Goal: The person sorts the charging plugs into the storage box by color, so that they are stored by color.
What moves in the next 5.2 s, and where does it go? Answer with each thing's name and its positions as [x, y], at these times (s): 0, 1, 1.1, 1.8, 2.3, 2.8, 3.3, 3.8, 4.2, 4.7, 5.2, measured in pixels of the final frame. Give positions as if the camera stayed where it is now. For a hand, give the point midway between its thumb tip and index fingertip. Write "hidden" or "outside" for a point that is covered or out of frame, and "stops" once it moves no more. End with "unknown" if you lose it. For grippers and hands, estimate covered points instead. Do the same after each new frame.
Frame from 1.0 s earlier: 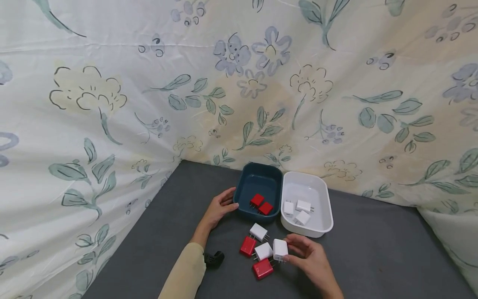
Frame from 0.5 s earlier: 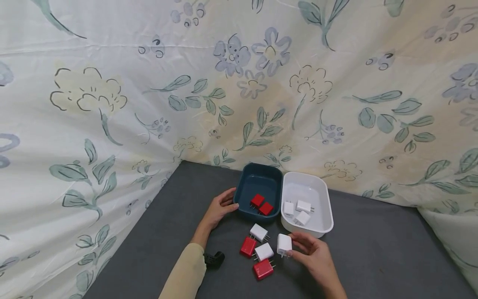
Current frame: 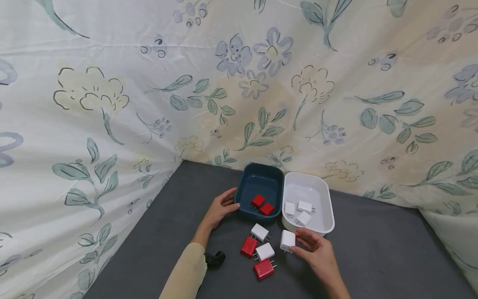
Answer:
white charging plug: [288, 241] [294, 230] [294, 229] [298, 225] [304, 221] [307, 218] [308, 215] [309, 215] [308, 213] [313, 211] [316, 210]
right hand: [295, 239] [301, 231] [301, 230] [305, 227] [311, 223] [314, 220] [314, 217] [316, 215] [315, 214] [319, 211] [323, 210]

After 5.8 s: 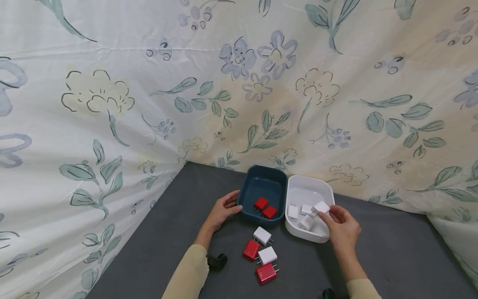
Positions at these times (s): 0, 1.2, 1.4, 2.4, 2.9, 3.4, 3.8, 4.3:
white charging plug: [321, 208] [318, 197] [318, 195] [316, 189] [312, 191] [311, 191] [310, 191] [306, 196]
right hand: [328, 210] [325, 197] [325, 195] [323, 189] [320, 190] [318, 191] [317, 191] [323, 188]

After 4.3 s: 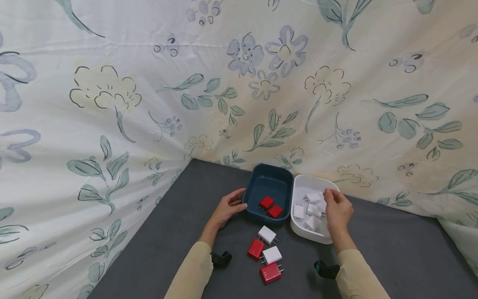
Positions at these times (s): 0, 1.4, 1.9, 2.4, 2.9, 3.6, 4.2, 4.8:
right hand: [330, 189] [326, 195] [323, 196] [319, 197] [314, 202] [309, 206] [307, 209] [303, 213]

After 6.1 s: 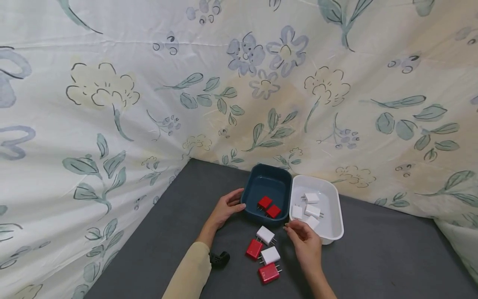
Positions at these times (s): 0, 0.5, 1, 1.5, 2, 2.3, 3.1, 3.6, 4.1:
right hand: [290, 225] [284, 232] [280, 238] [277, 242] [275, 246] [274, 247] [273, 251] [275, 254] [275, 254]

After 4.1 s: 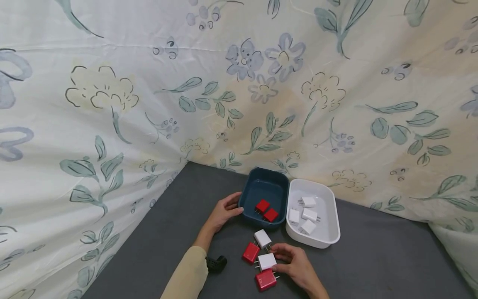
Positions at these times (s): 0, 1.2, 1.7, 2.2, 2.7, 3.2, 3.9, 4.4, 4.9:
white charging plug: [267, 262] [268, 260] [269, 256] [271, 250] [276, 242] [283, 235] [287, 229] [292, 225] [298, 223]
right hand: [272, 258] [274, 257] [276, 253] [279, 247] [284, 241] [291, 234] [296, 229] [301, 226] [306, 224]

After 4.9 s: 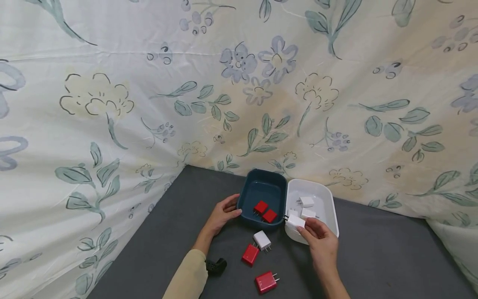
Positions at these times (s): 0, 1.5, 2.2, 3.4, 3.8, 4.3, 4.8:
white charging plug: [296, 223] [312, 216] [318, 217] [325, 217] [326, 216] [326, 215] [322, 223]
right hand: [304, 224] [320, 218] [327, 217] [335, 219] [335, 217] [336, 215] [338, 214]

